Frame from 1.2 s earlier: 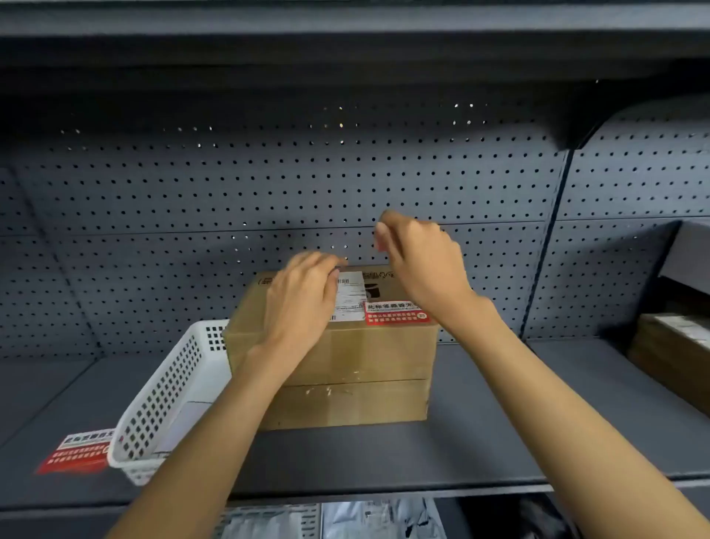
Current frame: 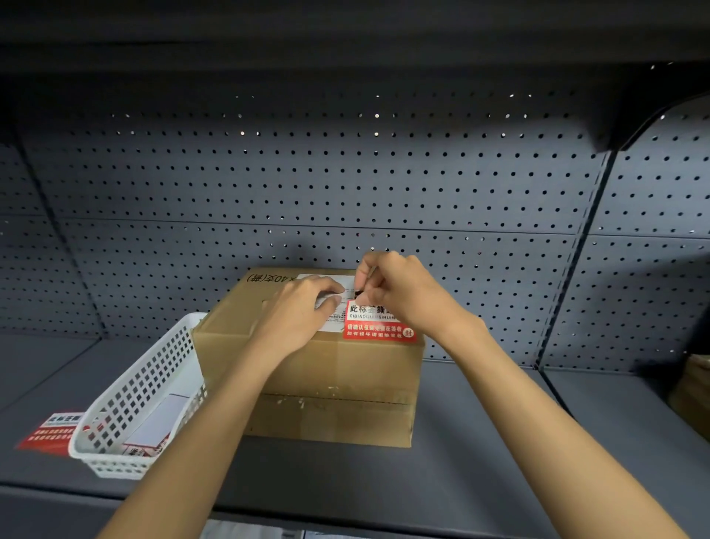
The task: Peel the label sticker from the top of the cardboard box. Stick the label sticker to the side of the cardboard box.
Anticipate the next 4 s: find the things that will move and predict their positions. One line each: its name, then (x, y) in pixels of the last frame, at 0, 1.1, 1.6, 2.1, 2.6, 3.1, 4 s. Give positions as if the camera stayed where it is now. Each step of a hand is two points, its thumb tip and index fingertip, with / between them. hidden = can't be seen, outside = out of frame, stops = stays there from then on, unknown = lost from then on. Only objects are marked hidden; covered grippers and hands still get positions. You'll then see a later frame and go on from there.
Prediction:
red and white label sticker: (380, 322) (311, 369) (304, 413) (302, 401) (303, 392) (309, 388) (304, 391)
left hand: (337, 293)/(343, 287) (289, 345)/(284, 347) (287, 389)/(281, 395) (290, 380)/(271, 370) (299, 399)/(293, 403) (299, 409)/(297, 409) (290, 407)/(307, 424)
right hand: (376, 292)/(361, 292) (330, 344)/(334, 331) (326, 385)/(335, 386) (332, 376)/(348, 389) (319, 397)/(317, 404) (312, 398)/(313, 402) (332, 399)/(316, 413)

